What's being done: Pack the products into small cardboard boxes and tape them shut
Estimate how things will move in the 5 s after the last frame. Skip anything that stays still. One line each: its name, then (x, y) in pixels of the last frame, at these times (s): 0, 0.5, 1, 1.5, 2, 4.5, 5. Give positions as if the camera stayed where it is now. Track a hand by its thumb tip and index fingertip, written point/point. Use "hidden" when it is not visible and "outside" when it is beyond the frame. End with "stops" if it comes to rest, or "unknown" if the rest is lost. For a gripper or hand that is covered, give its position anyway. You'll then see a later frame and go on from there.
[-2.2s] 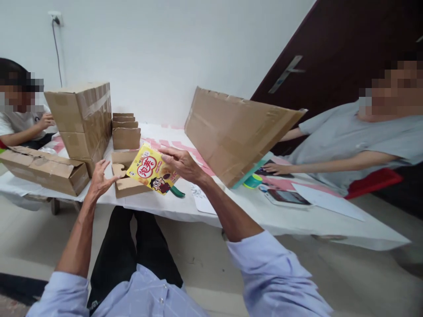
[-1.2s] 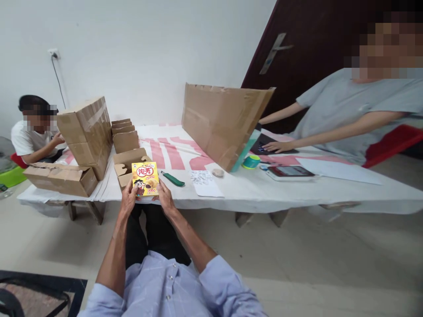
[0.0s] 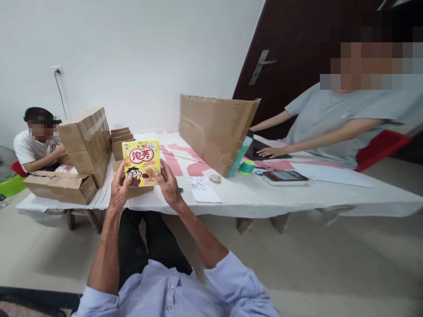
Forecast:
yellow snack box: (141, 164) (165, 164) (161, 154) (138, 153) (133, 154) hidden hidden
small open cardboard box with notched flaps: (135, 188) (132, 176) (138, 174) (142, 175) (140, 181) hidden hidden
left hand: (132, 175)/(126, 160) (127, 185)/(119, 173) (128, 191)/(115, 172) (130, 188)/(124, 170) (129, 193)/(120, 172) unknown
right hand: (155, 172)/(154, 160) (169, 178)/(175, 173) (165, 164)/(173, 162) (148, 162)/(150, 159) unknown

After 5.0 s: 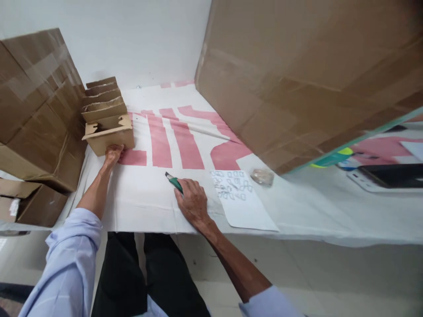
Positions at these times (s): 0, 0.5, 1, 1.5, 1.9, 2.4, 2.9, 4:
small cardboard box with printed flap: (26, 203) (26, 203) (25, 207) (40, 205) (92, 212) (113, 207) (116, 212) (117, 216)
right hand: (178, 189)/(175, 182) (178, 190)/(175, 184) (177, 193)/(175, 186) (177, 192)/(174, 185) (178, 192)/(174, 184) (177, 192)/(174, 185) (137, 205)/(132, 196) (121, 228)/(122, 229)

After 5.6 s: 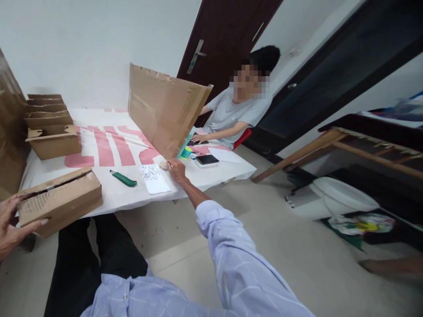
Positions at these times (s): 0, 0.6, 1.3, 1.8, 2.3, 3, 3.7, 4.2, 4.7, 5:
small cardboard box with printed flap: (61, 201) (61, 201) (61, 200) (70, 205) (67, 208) (64, 209) (74, 204) (57, 208) (65, 200) (65, 200)
left hand: (42, 217)/(32, 200) (42, 217)/(33, 200) (44, 216)/(34, 199) (45, 226)/(39, 204) (44, 225)/(42, 204) (53, 233)/(44, 204) (70, 237)/(47, 199) (71, 231)/(45, 197) (77, 222)/(53, 192) (79, 223)/(56, 192)
right hand: (168, 163)/(166, 165) (163, 166)/(162, 168) (166, 167)/(165, 166) (164, 161)/(166, 167) (80, 189)/(81, 195) (68, 201)/(67, 199) (87, 187)/(89, 186) (55, 209)/(58, 214) (58, 209)/(65, 210) (61, 207)/(66, 212)

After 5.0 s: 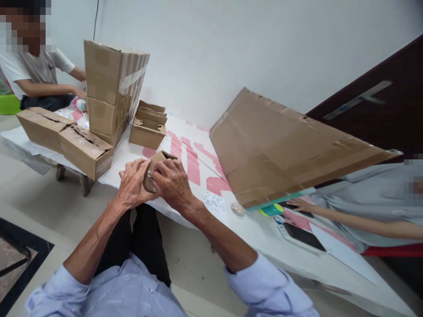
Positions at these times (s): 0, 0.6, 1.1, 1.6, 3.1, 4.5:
small cardboard box with printed flap: (156, 171) (160, 172) (161, 171) (163, 172) (166, 172) (169, 171)
left hand: (158, 193)/(154, 161) (159, 193)/(156, 162) (159, 193)/(158, 162) (159, 194)/(161, 163) (161, 195)/(162, 163) (162, 197)/(165, 164)
right hand: (152, 174)/(150, 179) (154, 175)/(153, 177) (156, 176)/(156, 177) (158, 174)/(156, 176) (160, 174)/(159, 176) (164, 174)/(162, 176)

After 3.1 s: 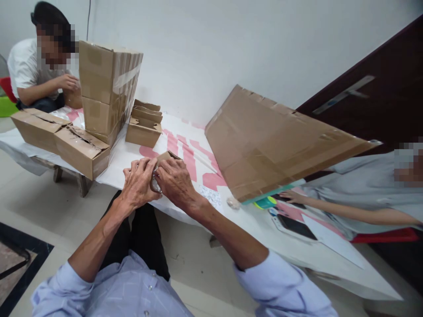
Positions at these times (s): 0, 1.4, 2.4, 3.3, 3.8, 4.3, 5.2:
small cardboard box with printed flap: (162, 169) (164, 169) (166, 169) (150, 167) (135, 165) (138, 169) (142, 176)
crumpled scrap of clear tape: (156, 182) (159, 184) (160, 185) (231, 176) (242, 198) hidden hidden
left hand: (158, 192)/(157, 161) (159, 193)/(161, 162) (159, 193)/(161, 161) (138, 185)/(135, 154) (127, 181)/(120, 155) unknown
right hand: (156, 171)/(155, 174) (160, 171)/(158, 173) (162, 174)/(159, 178) (231, 175)/(230, 180) (241, 199)/(240, 203) (227, 198)/(225, 199) (223, 203)/(222, 207)

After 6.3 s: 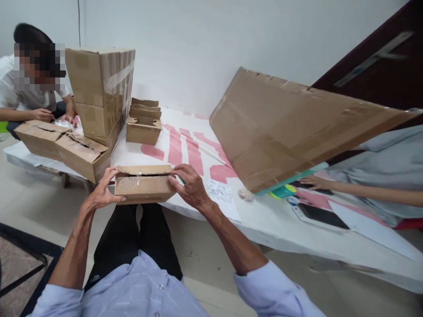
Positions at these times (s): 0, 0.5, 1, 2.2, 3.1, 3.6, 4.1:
green utility knife: hidden hidden (184, 180) (160, 173) (162, 175) (163, 174) (190, 171)
left hand: (126, 199)/(124, 173) (131, 193)/(131, 177) (132, 191)/(129, 177) (135, 190)/(130, 175) (136, 191)/(129, 174) (136, 190)/(130, 173) (137, 192)/(129, 164)
right hand: (170, 176)/(168, 177) (172, 177)/(171, 179) (185, 188)/(188, 187) (169, 175)/(163, 175) (171, 175)/(167, 173) (173, 176)/(168, 173) (192, 173)/(190, 171)

